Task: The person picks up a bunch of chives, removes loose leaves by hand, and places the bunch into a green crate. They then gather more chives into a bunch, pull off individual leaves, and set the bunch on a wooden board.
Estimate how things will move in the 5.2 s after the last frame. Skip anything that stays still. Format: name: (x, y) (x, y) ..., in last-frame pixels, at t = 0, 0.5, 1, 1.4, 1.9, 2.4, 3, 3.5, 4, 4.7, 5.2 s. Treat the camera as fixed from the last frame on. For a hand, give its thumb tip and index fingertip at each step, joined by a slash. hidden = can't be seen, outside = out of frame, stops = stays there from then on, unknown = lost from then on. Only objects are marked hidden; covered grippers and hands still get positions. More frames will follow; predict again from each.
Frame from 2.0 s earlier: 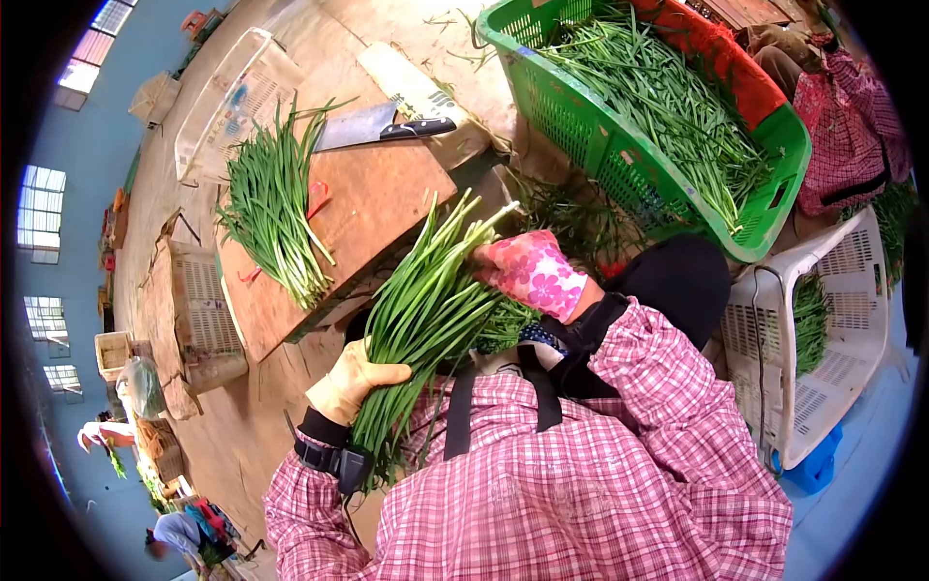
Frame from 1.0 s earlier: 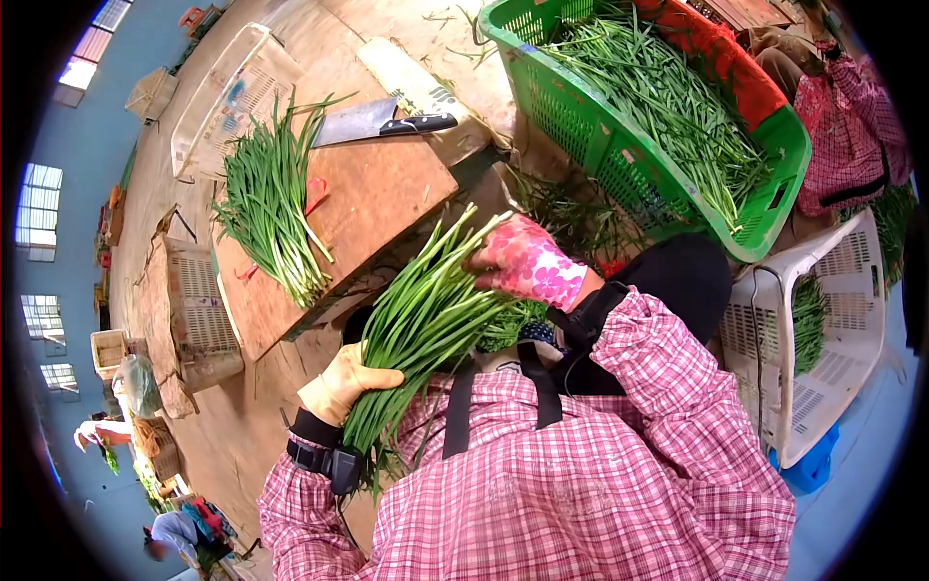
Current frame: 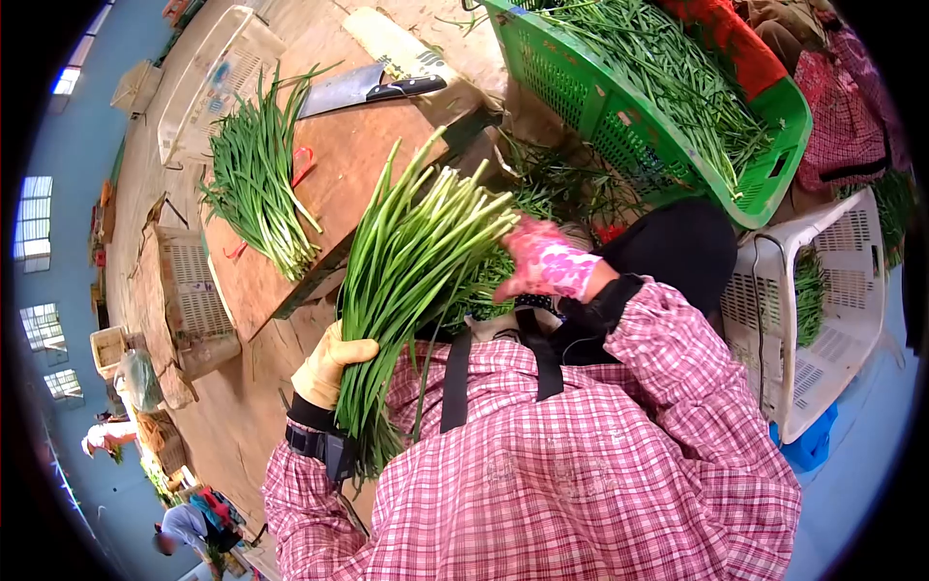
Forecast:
bunch of green chives: (392, 290) (386, 285) (392, 286) (394, 287) (389, 302) (396, 293) (405, 293) (406, 297) (413, 293) (414, 292) (407, 296)
left hand: (375, 348)/(391, 314) (373, 349)/(387, 319) (374, 339)/(390, 328) (371, 343)/(390, 337) (372, 371)/(386, 332) (397, 352)/(400, 320) (407, 350)/(407, 318) (403, 354)/(404, 321) (416, 353)/(414, 323) (413, 347)/(411, 319) (407, 350)/(405, 324)
right hand: (503, 288)/(508, 241) (462, 284)/(471, 268) (503, 236)/(502, 227) (479, 283)/(476, 271) (500, 194)/(499, 192) (494, 217)/(493, 196) (480, 242)/(477, 224) (496, 210)/(494, 206) (484, 235)/(484, 228) (490, 224)/(480, 185) (516, 202)/(512, 185)

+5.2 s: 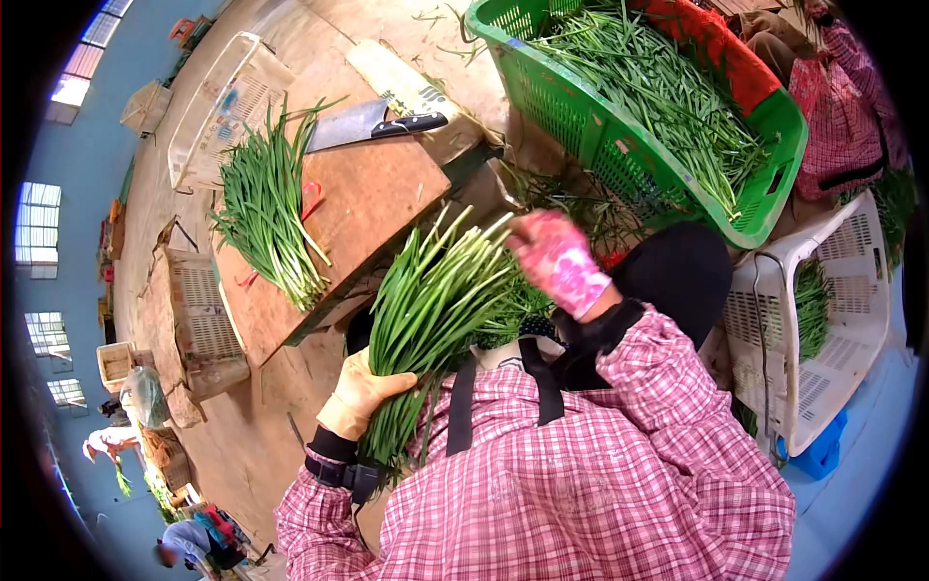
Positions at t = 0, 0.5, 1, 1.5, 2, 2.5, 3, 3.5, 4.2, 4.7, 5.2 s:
bunch of green chives: (414, 328) (426, 325) (417, 332) (417, 346) (394, 339) (404, 317) (409, 322) (398, 326) (409, 334) (394, 323) (390, 318)
left hand: (414, 379)/(413, 355) (423, 378)/(415, 338) (413, 380)/(399, 333) (404, 398)/(393, 341) (385, 399)/(387, 362) (401, 373)/(403, 343) (404, 380)/(405, 351) (397, 383)/(401, 356) (408, 387)/(403, 348) (383, 396)/(399, 350) (378, 400)/(395, 360)
right hand: (517, 237)/(513, 220) (502, 283)/(488, 277) (528, 203)/(537, 190) (525, 195)/(526, 185) (520, 199)/(515, 176) (491, 251)/(488, 244) (503, 214)/(502, 213) (474, 240)/(488, 242) (488, 226)/(499, 233) (536, 327)/(529, 304) (548, 183)/(512, 198)

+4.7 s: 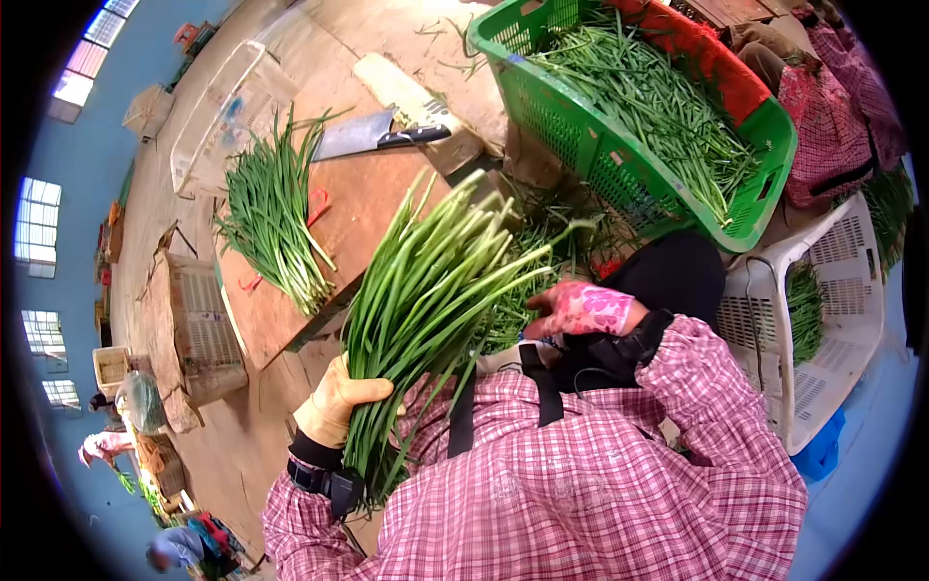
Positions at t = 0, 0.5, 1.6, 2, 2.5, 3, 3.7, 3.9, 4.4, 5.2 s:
bunch of green chives: (399, 322) (397, 317) (446, 319) (478, 332) (486, 323) (506, 326) (493, 334) (471, 298) (512, 260) outside
left hand: (388, 392)/(404, 349) (384, 394)/(400, 358) (448, 386)/(424, 328) (484, 402)/(454, 322) (491, 317)/(476, 272) (502, 325)/(506, 312) (512, 299)/(462, 234) (444, 272)/(398, 186) (509, 297)/(607, 286) (378, 182)/(277, 93)
right hand: (535, 329)/(528, 308) (546, 190)/(512, 205) (550, 227)/(484, 215) (524, 224)/(476, 213) (514, 224)/(483, 205) (516, 252)/(480, 210) (481, 230)/(474, 192) (531, 114)/(512, 100) (497, 427)/(438, 422) (333, 126)/(319, 87)

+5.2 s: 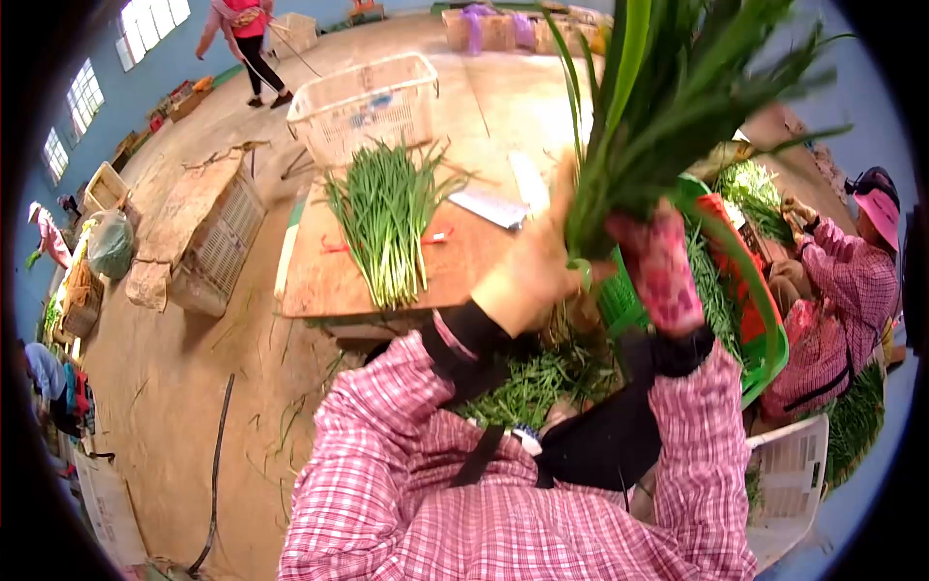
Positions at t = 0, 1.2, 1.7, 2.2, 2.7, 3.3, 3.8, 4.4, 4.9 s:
bunch of green chives: (646, 131) (392, 208) (403, 248) (388, 237) (386, 252) (389, 252) (352, 265) (375, 255) (358, 259)
left hand: (607, 259)/(567, 165) (409, 198)/(405, 178) (393, 238)/(415, 218) (413, 249)/(428, 230) (410, 248)/(418, 230) (411, 254)/(417, 234) (362, 261)/(366, 232) (392, 258)/(389, 227) (388, 256)/(394, 236)
right hand: (613, 220)/(605, 191) (556, 246)/(554, 237) (503, 320)/(504, 310) (472, 292)/(456, 274) (510, 296)/(513, 293) (508, 286)/(513, 280) (566, 331)/(567, 327) (541, 313)/(537, 302) (522, 324)/(525, 319)

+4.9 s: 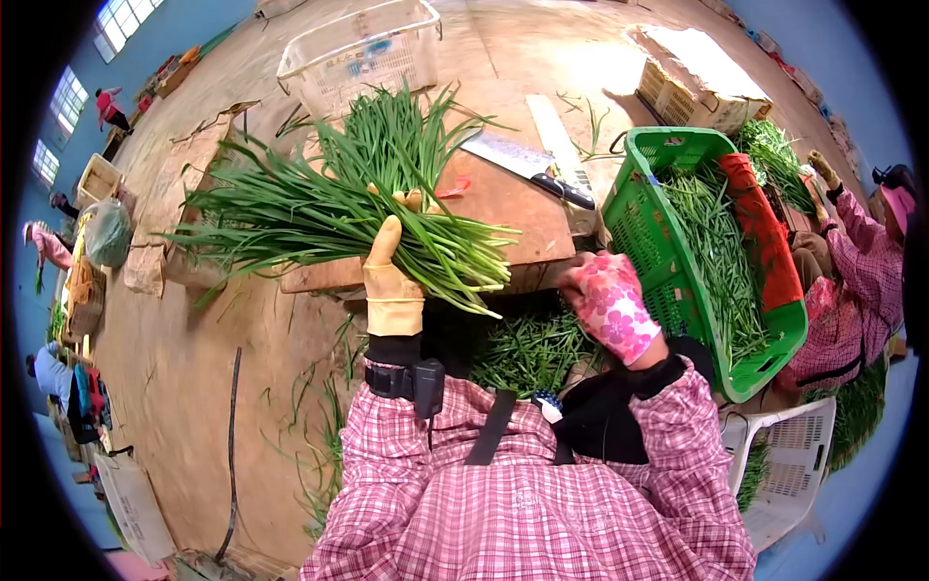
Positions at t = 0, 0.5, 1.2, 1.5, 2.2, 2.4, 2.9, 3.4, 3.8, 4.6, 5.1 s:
bunch of green chives: (356, 228) (357, 226) (359, 228) (370, 225) (363, 221) (360, 223) (368, 216) (369, 221) (368, 219) (349, 227) (399, 183)
left hand: (392, 222)/(398, 197) (390, 219)/(386, 187) (342, 207)/(356, 188) (354, 205)/(369, 186) (405, 214)/(393, 178) (398, 218)/(405, 192) (437, 220)/(418, 178) (417, 212)/(406, 179) (428, 217)/(405, 178) (404, 218)/(384, 184) (483, 218)/(484, 200)
right hand: (552, 297)/(555, 292) (536, 292)/(544, 291) (538, 291)/(541, 292) (513, 271)/(511, 261) (490, 255)/(494, 247) (534, 268)/(532, 264) (502, 259)/(503, 258) (540, 284)/(541, 277) (511, 251)/(519, 246) (542, 263)/(577, 210) (511, 287)/(533, 221)

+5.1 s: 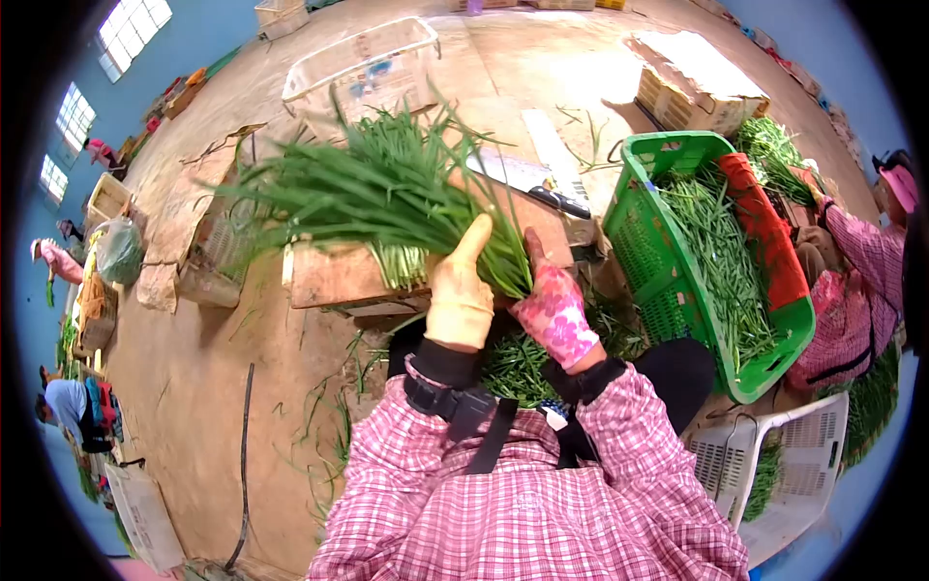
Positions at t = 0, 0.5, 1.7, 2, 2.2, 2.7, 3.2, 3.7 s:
bunch of green chives: (399, 203) (563, 208) (549, 216) (546, 221) (541, 226) (548, 226) (526, 182) (403, 146)
left hand: (479, 233)/(480, 217) (492, 287)/(493, 262) (577, 291)/(577, 262) (567, 309)/(564, 287) (560, 309)/(559, 285) (562, 314)/(560, 290) (572, 257)/(573, 236) (424, 158)/(397, 184)
right hand: (509, 298)/(528, 234) (580, 263)/(567, 271) (628, 228)/(632, 214) (613, 166)/(616, 164) (700, 189)/(693, 175) (671, 175)/(670, 174) (560, 318)/(570, 279) (419, 220)/(421, 226)

